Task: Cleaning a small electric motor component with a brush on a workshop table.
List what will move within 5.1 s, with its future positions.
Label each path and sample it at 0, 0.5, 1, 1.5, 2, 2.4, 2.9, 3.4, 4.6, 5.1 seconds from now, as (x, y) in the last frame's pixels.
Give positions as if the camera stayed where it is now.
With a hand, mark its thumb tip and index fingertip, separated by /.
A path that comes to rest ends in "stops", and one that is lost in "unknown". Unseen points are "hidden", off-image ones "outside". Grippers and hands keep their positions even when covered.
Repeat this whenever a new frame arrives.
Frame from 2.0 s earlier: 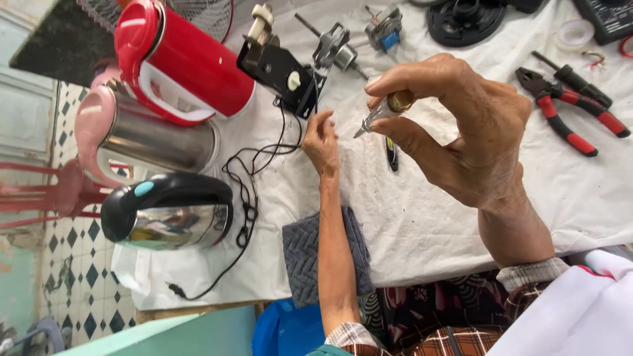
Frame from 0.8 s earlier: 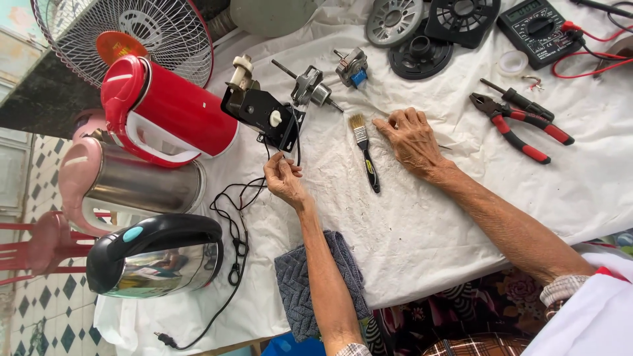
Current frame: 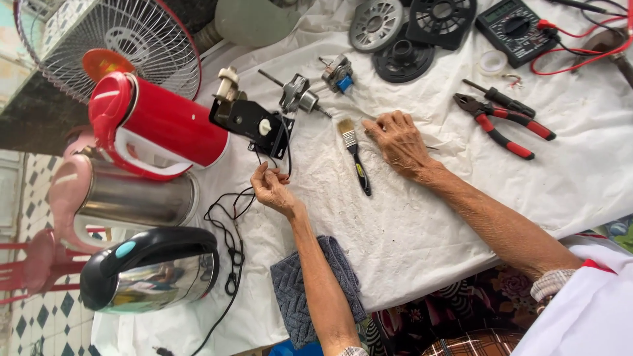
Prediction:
small motor with blue coil: (338, 74) (338, 74) (338, 74) (338, 74) (332, 74) (331, 95) (328, 177) stops
small paintbrush: (355, 156) (355, 156) (355, 156) (355, 156) (355, 156) (355, 156) (355, 156) (355, 156) (346, 145) (331, 137)
clear-handled tester screwdriver: (394, 130) (389, 128) (391, 129) hidden hidden hidden (397, 135) (396, 115) (431, 118) (431, 118)
left hand: (267, 172)/(265, 165) (258, 178)/(253, 171) (267, 168)/(266, 164) (269, 167)/(269, 162) (273, 165)/(275, 158) (275, 160)/(280, 154) (268, 159)/(276, 154) (273, 158)/(279, 153) (287, 157)/(292, 156) (284, 157)/(289, 156)
right hand: (373, 134)/(366, 126) (373, 135)/(367, 128) (374, 135)/(367, 128) (358, 114)/(360, 91) (310, 94)/(332, 45) (321, 111)/(321, 75) (326, 200)/(310, 153) (396, 121)/(389, 117) (360, 167)/(352, 142) (338, 167)/(344, 147)

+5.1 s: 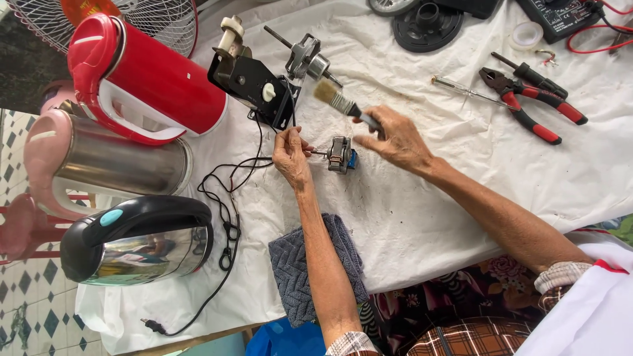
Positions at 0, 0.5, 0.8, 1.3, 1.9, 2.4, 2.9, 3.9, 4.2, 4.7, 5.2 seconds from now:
small motor with blue coil: (341, 155) (352, 143) (365, 128) (364, 129) (365, 131) (364, 131) (363, 128) (349, 140) (353, 144) (350, 142) (342, 137)
small paintbrush: (353, 110) (336, 135) (351, 117) (400, 75) (442, 77) (435, 84) (432, 86) (421, 99) (430, 90) (425, 90) (422, 95)
left hand: (293, 131)/(299, 130) (298, 129)/(305, 129) (332, 131)/(335, 125) (373, 152)/(350, 110) (381, 151)/(356, 110) (381, 148)/(352, 112) (383, 150)/(352, 107) (361, 161)/(337, 125) (362, 168)/(343, 128) (359, 162)/(338, 127) (355, 151)/(328, 122)
right hand: (353, 145)/(359, 124) (343, 155)/(351, 118) (355, 146)/(356, 104) (416, 89)/(407, 70) (430, 61)/(425, 71) (429, 70)/(420, 72) (423, 73)/(416, 75) (403, 87)/(399, 96) (411, 79)/(406, 88) stops

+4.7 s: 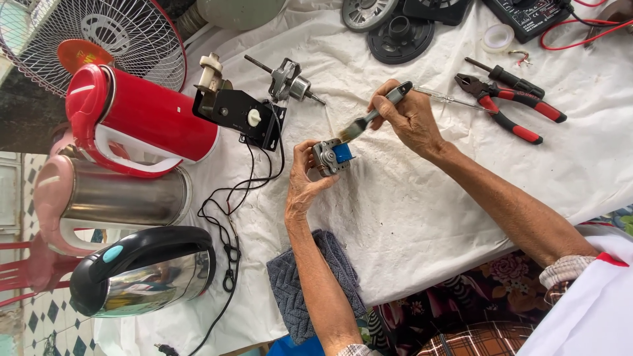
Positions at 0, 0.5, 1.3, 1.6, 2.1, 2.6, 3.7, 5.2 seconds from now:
small motor with blue coil: (332, 156) (325, 151) (323, 144) (321, 147) (321, 151) (323, 151) (326, 147) (335, 148)
small paintbrush: (374, 114) (373, 118) (380, 109) (377, 108) (371, 118) (371, 117) (354, 131) (374, 110)
left hand: (341, 175)/(317, 144) (336, 165)/(308, 139) (324, 153)/(305, 145) (322, 151)/(304, 145) (319, 159)/(302, 142) (320, 162)/(310, 142) (321, 150)/(309, 144) (342, 161)/(319, 142)
right hand: (376, 91)/(372, 101) (374, 95)/(371, 105) (389, 88)/(384, 99) (391, 86)/(382, 97) (377, 99)/(373, 108) (376, 100)/(371, 109) (360, 119)/(356, 122) (384, 87)/(380, 97)

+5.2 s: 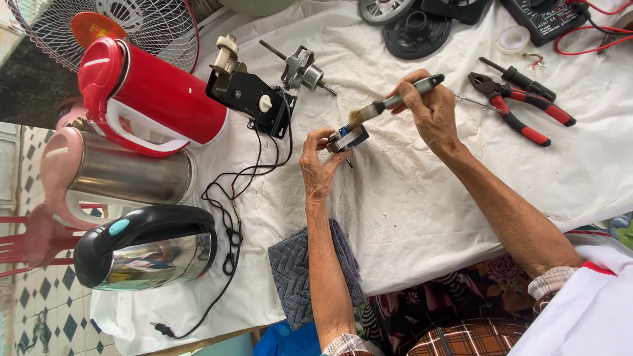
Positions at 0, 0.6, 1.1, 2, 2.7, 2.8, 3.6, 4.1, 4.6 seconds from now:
small motor with blue coil: (347, 138) (349, 140) (343, 132) (331, 135) stops
small paintbrush: (392, 101) (393, 103) (396, 102) (364, 136) (367, 132) (368, 133) (368, 134) (380, 123) (381, 122)
left hand: (353, 152)/(332, 131) (356, 152)/(331, 129) (346, 144)/(328, 133) (325, 136)/(317, 138) (331, 141)/(315, 132) (345, 149)/(312, 126) (342, 151)/(314, 124) (342, 149)/(312, 125) (343, 146)/(315, 130)
right hand: (404, 78)/(399, 88) (393, 88)/(389, 97) (398, 92)/(394, 99) (363, 139)/(367, 141) (360, 135)/(359, 135) (361, 135)/(360, 135) (360, 133)/(358, 128) (368, 120)/(368, 119) (368, 122)/(367, 121)

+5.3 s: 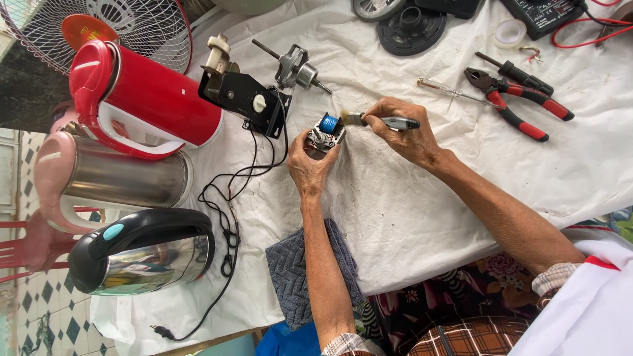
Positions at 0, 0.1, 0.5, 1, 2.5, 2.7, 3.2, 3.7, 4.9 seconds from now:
small paintbrush: (377, 122) (373, 123) (372, 122) (367, 135) (381, 113) (381, 115) (381, 113) (375, 123) (380, 117)
left hand: (337, 147)/(309, 130) (337, 147)/(309, 131) (341, 151)/(314, 124) (344, 151)/(318, 123) (323, 138)/(316, 135) (320, 139)/(315, 135) (325, 144)/(310, 130) (328, 146)/(313, 129) (323, 140)/(318, 137)
right hand: (362, 118)/(361, 118) (364, 115)/(363, 115) (358, 126)/(358, 123) (351, 139)/(352, 139) (371, 103)/(371, 111) (369, 108)/(369, 115) (366, 117)/(366, 107) (365, 130)/(362, 121) (370, 107)/(371, 112)

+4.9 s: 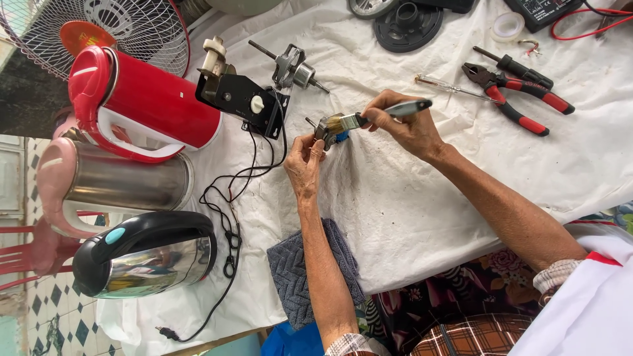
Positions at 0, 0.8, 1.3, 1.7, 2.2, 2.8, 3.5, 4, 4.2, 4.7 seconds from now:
small paintbrush: (377, 115) (385, 108) (386, 104) (376, 128) (378, 128) (379, 120) (380, 120) (389, 106) stops
left hand: (322, 139)/(317, 136) (325, 140)/(314, 134) (331, 143)/(318, 125) (341, 149)/(320, 122) (343, 148)/(320, 122) (344, 147)/(321, 122) (345, 147)/(321, 122) (329, 145)/(317, 122) (334, 140)/(319, 123) (342, 148)/(305, 123)
right hand: (366, 105)/(367, 110) (367, 103)/(370, 108) (376, 95)/(371, 103) (360, 123)/(364, 132) (366, 113)/(366, 126) (367, 109)/(366, 119) (363, 110)/(365, 124) (377, 94)/(373, 105) stops

